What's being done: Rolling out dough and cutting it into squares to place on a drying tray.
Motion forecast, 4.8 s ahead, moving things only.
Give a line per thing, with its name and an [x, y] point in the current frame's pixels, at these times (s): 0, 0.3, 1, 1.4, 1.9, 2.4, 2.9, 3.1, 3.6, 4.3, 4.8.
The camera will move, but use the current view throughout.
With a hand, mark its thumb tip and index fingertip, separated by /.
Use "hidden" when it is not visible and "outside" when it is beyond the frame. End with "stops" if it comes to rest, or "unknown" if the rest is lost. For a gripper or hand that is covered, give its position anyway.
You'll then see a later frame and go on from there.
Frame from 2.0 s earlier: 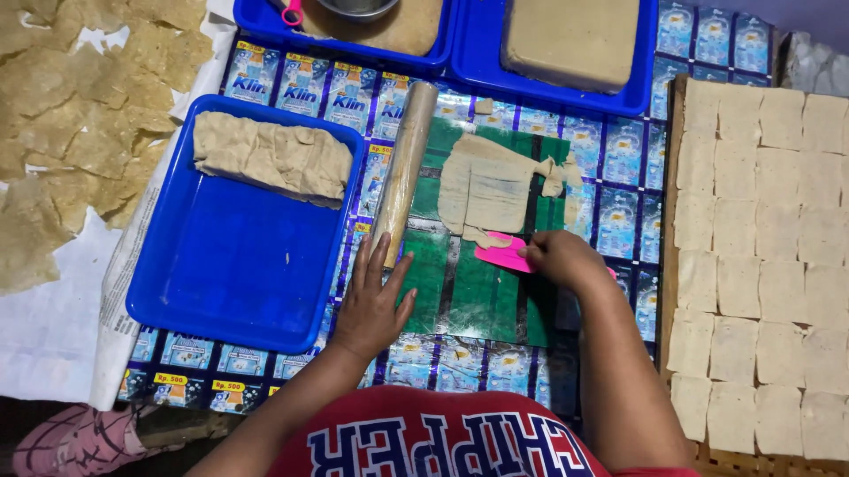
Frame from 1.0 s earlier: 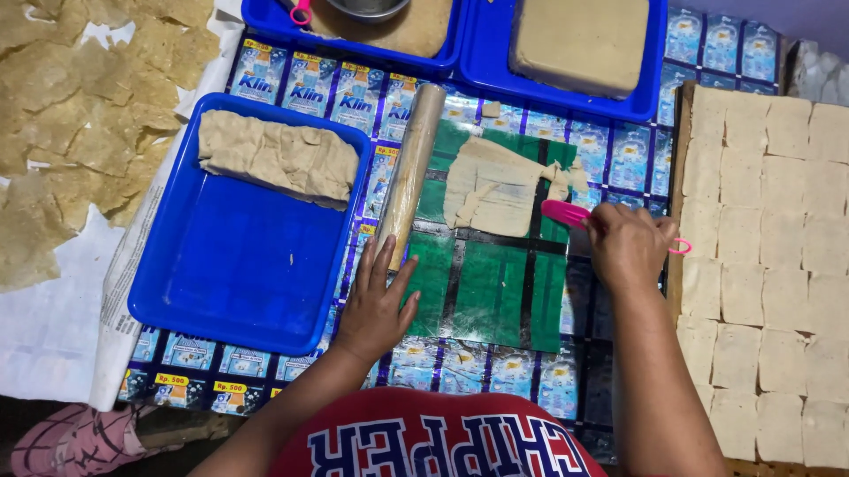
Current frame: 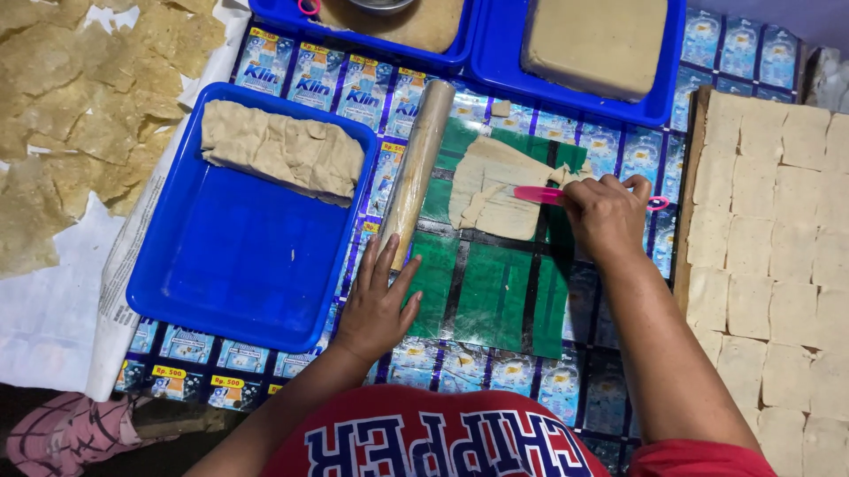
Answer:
pink plastic spatula: [554, 196] [528, 190] [514, 237] [553, 238] [496, 225] [530, 252] [529, 236] stops
cut dough square: hidden hidden [505, 217] [505, 217] [482, 216] [491, 211] [579, 322] [625, 360] outside outside outside
left hand: [418, 290]/[420, 257] [417, 289]/[419, 256] [417, 292]/[417, 255] [470, 268]/[482, 241] [471, 176]/[484, 199] [491, 179]/[490, 203] [568, 283]/[557, 284] [596, 334]/[601, 319] [825, 408]/[831, 398] outside outside
right hand: [567, 198]/[571, 202] [538, 189]/[543, 192] [512, 254]/[521, 257] [553, 248]/[548, 258] [500, 268]/[508, 254] [527, 284]/[544, 275] [624, 335]/[604, 317] [660, 379]/[651, 362] outside outside outside

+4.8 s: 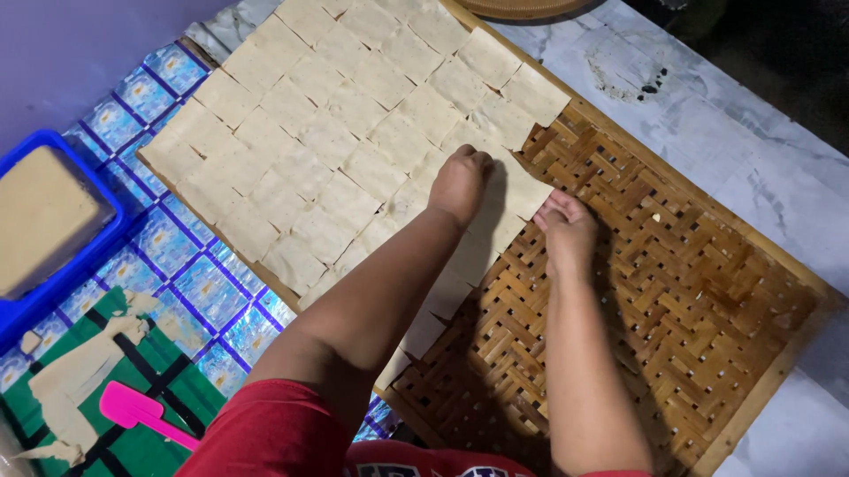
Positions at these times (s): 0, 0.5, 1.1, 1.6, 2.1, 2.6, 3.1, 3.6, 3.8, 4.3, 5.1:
pink plastic spatula: [143, 413] [143, 413] [161, 402] [123, 472] [127, 357] [95, 364] [133, 347] [163, 328] [129, 343] [111, 361] [83, 334]
rolled dough sheet: [72, 376] [72, 376] [72, 376] [72, 376] [80, 368] [45, 393] [82, 367] [96, 360] [90, 364] [70, 379] [96, 363]
cut dough square: [521, 188] [474, 215] [474, 215] hidden hidden hidden hidden hidden hidden hidden hidden
left hand: [492, 169]/[489, 172] [318, 373]/[314, 347] outside outside outside outside outside outside outside outside outside
right hand: [553, 214]/[557, 195] [495, 278]/[491, 259] [203, 440]/[176, 423] [163, 471]/[135, 470] [143, 387]/[146, 373] [111, 407]/[102, 384] [159, 383]/[149, 358] [180, 363]/[175, 339] [159, 380]/[145, 355] [146, 404]/[124, 371] [90, 332]/[87, 326]

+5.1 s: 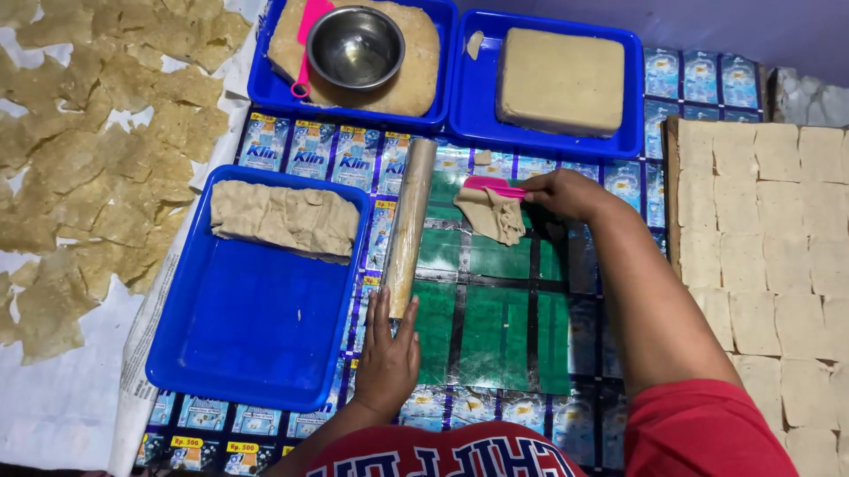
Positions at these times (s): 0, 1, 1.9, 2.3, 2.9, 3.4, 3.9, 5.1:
pink plastic spatula: [501, 188] [503, 248] [530, 216] [480, 234] [516, 240] [625, 274] [643, 229] [628, 258]
plastic-wrapped rolling pin: [409, 228] [409, 228] [409, 228] [409, 228] [409, 228] [409, 228] [432, 215] [503, 212]
rolled dough sheet: [491, 215] [497, 221] [492, 216] [503, 229] [497, 221] [507, 218] stops
left hand: [414, 337]/[415, 298] [414, 337]/[416, 299] [446, 291]/[453, 258] [474, 242]/[469, 204] [494, 235]/[494, 211] [518, 241]/[531, 202] [415, 277]/[400, 227] [469, 174]/[460, 166]
right hand: [530, 200]/[521, 191] [531, 270]/[534, 269] [530, 244]/[534, 243] [484, 265]/[489, 265] [513, 267]/[514, 274] [625, 300]/[633, 305] [604, 243]/[611, 224] [545, 185]/[560, 180]

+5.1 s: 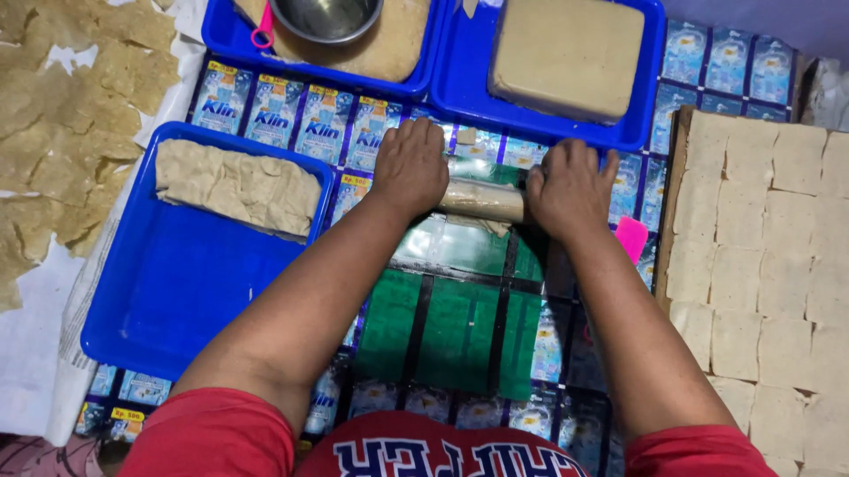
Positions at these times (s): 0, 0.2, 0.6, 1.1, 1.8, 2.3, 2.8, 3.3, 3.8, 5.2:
plastic-wrapped rolling pin: [483, 201] [487, 203] [472, 226] [492, 168] [440, 177] [469, 219] [469, 222] [472, 226] [460, 260] [454, 297]
rolled dough sheet: [480, 223] [480, 223] [480, 223] [480, 223] [447, 228] [459, 256] stops
left hand: [444, 159]/[435, 150] [439, 156]/[436, 121] [432, 200]/[428, 170] [429, 114]/[411, 149] [358, 147]/[357, 181] [430, 171]/[418, 183] [435, 175]/[424, 185] [430, 173]/[420, 161] [421, 230]/[417, 197] [410, 251]/[404, 211]
right hand: [532, 176]/[552, 169] [537, 149]/[561, 108] [518, 206]/[529, 166] [565, 138]/[551, 147] [458, 247]/[463, 242] [517, 198]/[526, 205] [516, 208]/[525, 209] [516, 177]/[535, 136] [504, 238]/[515, 199] [500, 252]/[517, 215]

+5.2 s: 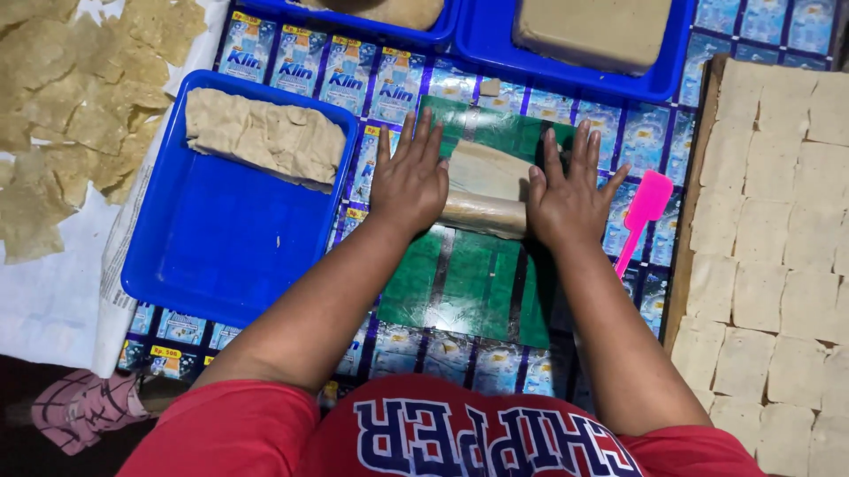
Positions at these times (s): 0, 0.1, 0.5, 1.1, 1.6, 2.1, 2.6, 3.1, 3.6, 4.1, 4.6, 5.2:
pink plastic spatula: [641, 216] [641, 216] [641, 216] [641, 216] [641, 216] [641, 216] [641, 216] [641, 216] [641, 216] [641, 216] [641, 216] [659, 184]
plastic-wrapped rolling pin: [484, 213] [483, 218] [474, 241] [478, 203] [489, 142] [488, 172] [490, 187] [479, 219] [487, 176] [501, 148] [486, 197] [426, 152]
left hand: [444, 164]/[439, 126] [443, 176]/[437, 139] [432, 223]/[434, 186] [448, 180]/[443, 144] [459, 56]/[444, 10] [450, 146]/[450, 105] [440, 136]/[435, 88] [437, 197]/[432, 159] [448, 112]/[435, 79] [471, 54]/[457, 6] [456, 167]/[446, 125] [398, 228]/[371, 197]
right hand: [533, 169]/[551, 133] [531, 182]/[547, 145] [516, 246]/[542, 206] [517, 194]/[540, 160] [542, 79]/[569, 43] [532, 166]/[555, 127] [540, 148]/[566, 115] [524, 215]/[559, 178] [544, 135]/[565, 101] [563, 71]/[590, 37] [532, 184]/[553, 147] [634, 202]/[680, 206]

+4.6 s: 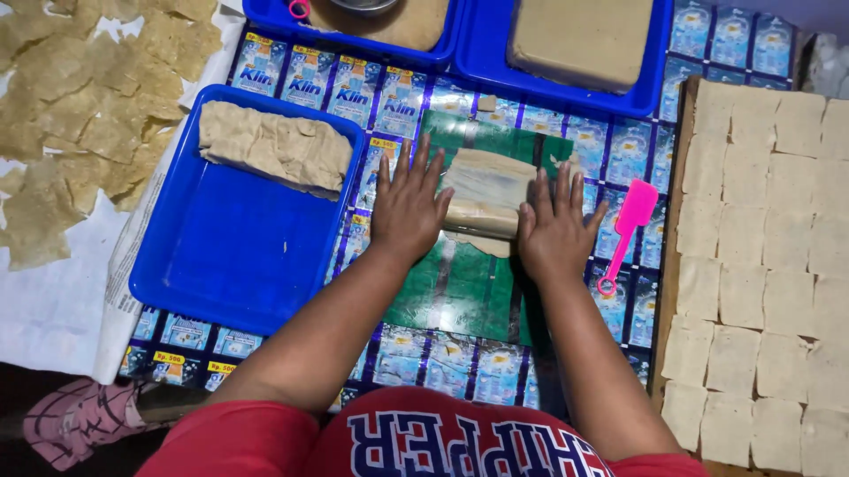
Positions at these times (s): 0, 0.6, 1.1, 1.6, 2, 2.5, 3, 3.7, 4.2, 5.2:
pink plastic spatula: [629, 225] [635, 207] [584, 221] [556, 234] [540, 232] [510, 226] [540, 208] [524, 273] [491, 266] [525, 263]
plastic-wrapped rolling pin: [480, 219] [424, 177] [412, 183] stops
small dough offcut: hidden hidden hidden hidden hidden hidden [487, 244] [485, 242] [442, 245] [434, 258]
left hand: [453, 191]/[441, 153] [397, 250]/[371, 220] [392, 245]/[374, 220] stops
right hand: [523, 206]/[540, 173] [613, 223]/[655, 226] [586, 240]/[592, 236] [569, 245]/[571, 238] [553, 243]/[557, 234] [522, 239]/[524, 226] [542, 223]/[556, 218] [524, 273]/[523, 280] [490, 281]/[498, 279] [522, 279]/[535, 277]

